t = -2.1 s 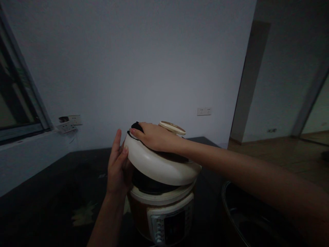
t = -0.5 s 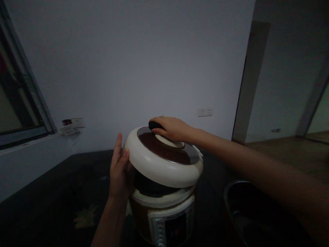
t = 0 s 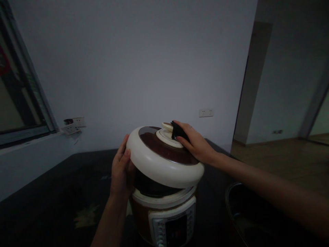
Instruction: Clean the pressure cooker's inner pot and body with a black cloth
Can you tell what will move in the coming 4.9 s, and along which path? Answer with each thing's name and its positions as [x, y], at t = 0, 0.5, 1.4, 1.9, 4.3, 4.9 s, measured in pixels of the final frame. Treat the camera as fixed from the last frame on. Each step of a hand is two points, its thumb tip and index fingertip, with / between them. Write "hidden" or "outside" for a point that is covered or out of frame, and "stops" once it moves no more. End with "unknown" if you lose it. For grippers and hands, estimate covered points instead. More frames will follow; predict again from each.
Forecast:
black cloth: [178, 130] [162, 125] [174, 128] [176, 125] hidden [258, 142]
hinged pressure cooker lid: [164, 154] [166, 155] [166, 155] [166, 148] [219, 123] [232, 122]
left hand: [129, 147]/[129, 135] [130, 147]/[128, 134] [130, 148]/[128, 136] [132, 138]/[132, 131] [234, 106]/[236, 93] [253, 133]/[258, 118]
right hand: [177, 137]/[171, 121] [161, 131]/[155, 121] [173, 135]/[168, 122] [173, 130]/[171, 119] [234, 120]/[224, 117] [258, 130]/[251, 131]

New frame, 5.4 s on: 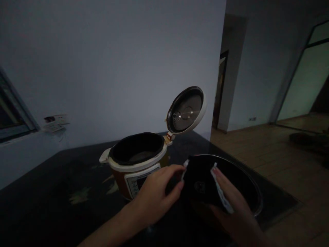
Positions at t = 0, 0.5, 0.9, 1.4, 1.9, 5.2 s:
black cloth: [202, 183] [167, 226] [165, 228] [167, 227] [154, 225] [154, 225]
dark metal inner pot: [236, 185] [236, 185] [236, 185] [236, 185] [236, 185] [129, 131]
left hand: [181, 181]/[188, 171] [155, 218]/[153, 211] [153, 222]/[155, 217] [157, 228]/[165, 218] [181, 174]/[181, 170] unknown
right hand: [203, 203]/[199, 174] [177, 200]/[168, 193] [172, 225]/[169, 203] unknown

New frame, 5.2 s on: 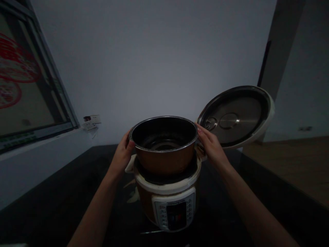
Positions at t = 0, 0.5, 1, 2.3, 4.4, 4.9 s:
dark metal inner pot: [164, 144] [165, 149] [166, 154] [166, 159] stops
right hand: [196, 129]/[191, 122] [196, 133]/[190, 128] [194, 138]/[187, 139] [188, 148]/[187, 153] unknown

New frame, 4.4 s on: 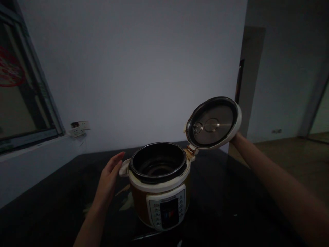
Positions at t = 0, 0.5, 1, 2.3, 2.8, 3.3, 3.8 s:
hinged pressure cooker lid: hidden hidden hidden [161, 156] [161, 160] [161, 162] [161, 164]
left hand: [123, 160]/[123, 154] [123, 158]/[126, 152] [121, 158]/[125, 152] [143, 168]/[137, 149] [146, 171]/[141, 152] [145, 173]/[141, 155] [146, 174]/[142, 157]

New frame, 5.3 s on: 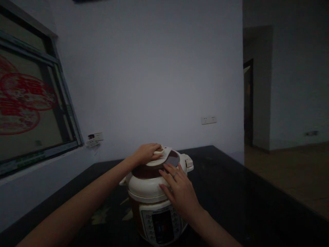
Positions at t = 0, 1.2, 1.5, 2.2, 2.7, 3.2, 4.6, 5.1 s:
brown and white pressure cooker: [157, 209] [157, 209] [157, 209] [157, 209] [157, 209] [158, 205] [192, 192] [203, 193]
hinged pressure cooker lid: [156, 173] [157, 172] [157, 172] [158, 172] [157, 169] [157, 170] [191, 161] [201, 164]
left hand: [162, 155]/[161, 151] [164, 152]/[159, 150] [165, 152]/[158, 150] [165, 152]/[160, 147] [122, 157]/[122, 160] [127, 174]/[125, 183] [159, 161]/[158, 170] [169, 162]/[170, 171]
right hand: [161, 184]/[158, 172] [172, 177]/[167, 166] [174, 176]/[168, 166] [174, 175]/[169, 161] [192, 153]/[192, 155] [186, 152]/[189, 162] [221, 143]/[227, 154] [228, 147]/[228, 155]

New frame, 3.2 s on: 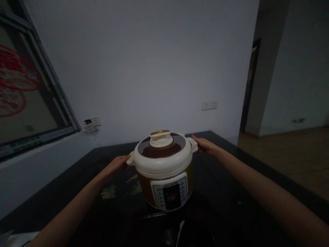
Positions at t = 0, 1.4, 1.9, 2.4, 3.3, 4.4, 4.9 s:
black cloth: [195, 234] [195, 234] [195, 234] [195, 234] [195, 234] [241, 232] [244, 227]
brown and white pressure cooker: [165, 181] [199, 169] [207, 170] stops
hinged pressure cooker lid: [163, 152] [197, 143] [206, 145] stops
left hand: [134, 155]/[132, 163] [165, 143]/[164, 151] [174, 144]/[175, 153] [173, 144]/[174, 152] [175, 199]/[174, 202] [224, 221]/[222, 222] [227, 224]/[227, 218]
right hand: [190, 135]/[192, 145] [225, 126]/[230, 136] [231, 130]/[231, 137] [230, 132]/[226, 136] [249, 187]/[248, 189] [246, 213]/[248, 214] [247, 211]/[247, 210]

